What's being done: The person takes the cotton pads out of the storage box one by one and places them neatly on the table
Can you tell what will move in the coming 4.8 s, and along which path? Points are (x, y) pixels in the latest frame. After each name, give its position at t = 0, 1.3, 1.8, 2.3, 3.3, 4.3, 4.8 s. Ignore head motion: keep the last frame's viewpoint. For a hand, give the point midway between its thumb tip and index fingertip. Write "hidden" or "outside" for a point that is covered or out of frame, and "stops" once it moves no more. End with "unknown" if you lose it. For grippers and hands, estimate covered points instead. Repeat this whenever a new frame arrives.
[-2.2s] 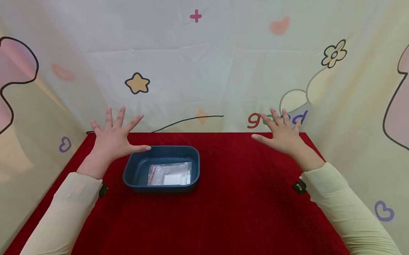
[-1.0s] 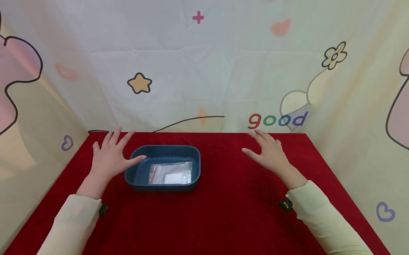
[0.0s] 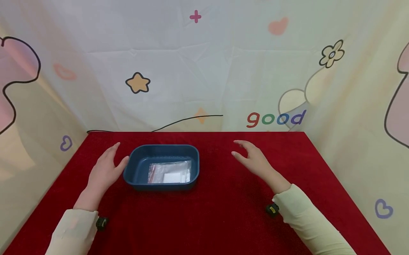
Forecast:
right hand: (234, 146) (215, 145) (204, 146) (196, 147) (182, 149) (173, 151) (173, 155)

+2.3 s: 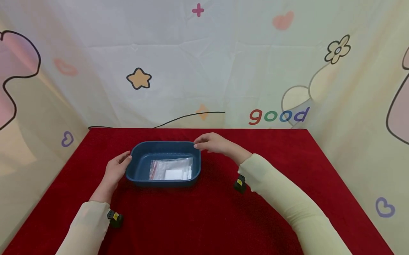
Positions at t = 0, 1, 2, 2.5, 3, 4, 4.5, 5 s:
right hand: (197, 144) (183, 146) (174, 148) (175, 152) (175, 155) (176, 160) (176, 158) (176, 155)

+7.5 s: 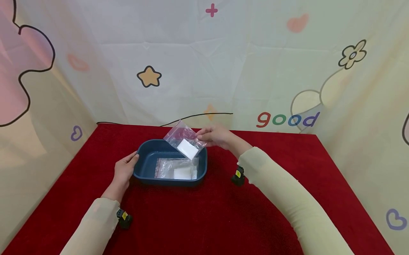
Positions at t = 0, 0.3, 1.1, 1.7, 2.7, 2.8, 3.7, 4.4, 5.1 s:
clear zip bag with cotton pad: (185, 140) (188, 141) (198, 146) (207, 149) (223, 157) (224, 158) (233, 168) stops
right hand: (199, 137) (202, 138) (212, 146) (219, 151) (232, 158) (234, 159) (241, 168) (243, 171) (243, 173)

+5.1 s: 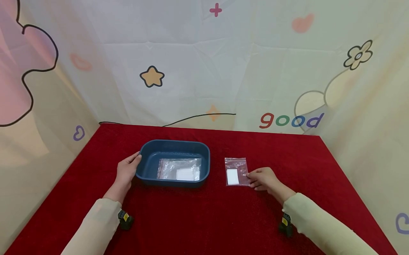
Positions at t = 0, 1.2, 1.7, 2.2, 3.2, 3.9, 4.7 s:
right hand: (246, 174) (246, 175) (247, 168) (243, 159) (221, 144) (202, 141) (191, 143)

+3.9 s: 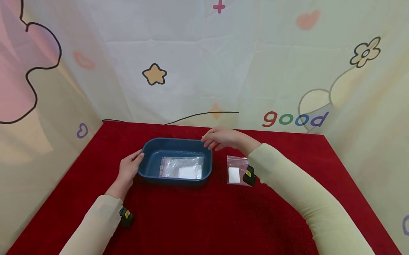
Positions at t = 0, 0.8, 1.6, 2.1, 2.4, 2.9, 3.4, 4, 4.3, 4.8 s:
clear zip bag with cotton pad: (182, 168) (182, 168) (182, 168) (182, 168) (182, 168) (182, 168) (182, 166) (183, 156) (186, 151) (187, 145)
right hand: (205, 140) (193, 142) (189, 147) (187, 153) (188, 158) (189, 160) (190, 157) (191, 149) (192, 145) (194, 141)

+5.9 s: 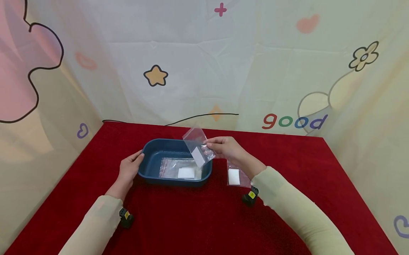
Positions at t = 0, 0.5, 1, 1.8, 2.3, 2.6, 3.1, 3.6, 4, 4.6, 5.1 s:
clear zip bag with cotton pad: (199, 147) (208, 150) (228, 151) (250, 161) (256, 165) (257, 166) (260, 168) (261, 170) (262, 173) stops
right hand: (207, 143) (216, 148) (233, 149) (251, 159) (257, 162) (259, 163) (263, 166) (265, 168) (269, 174) stops

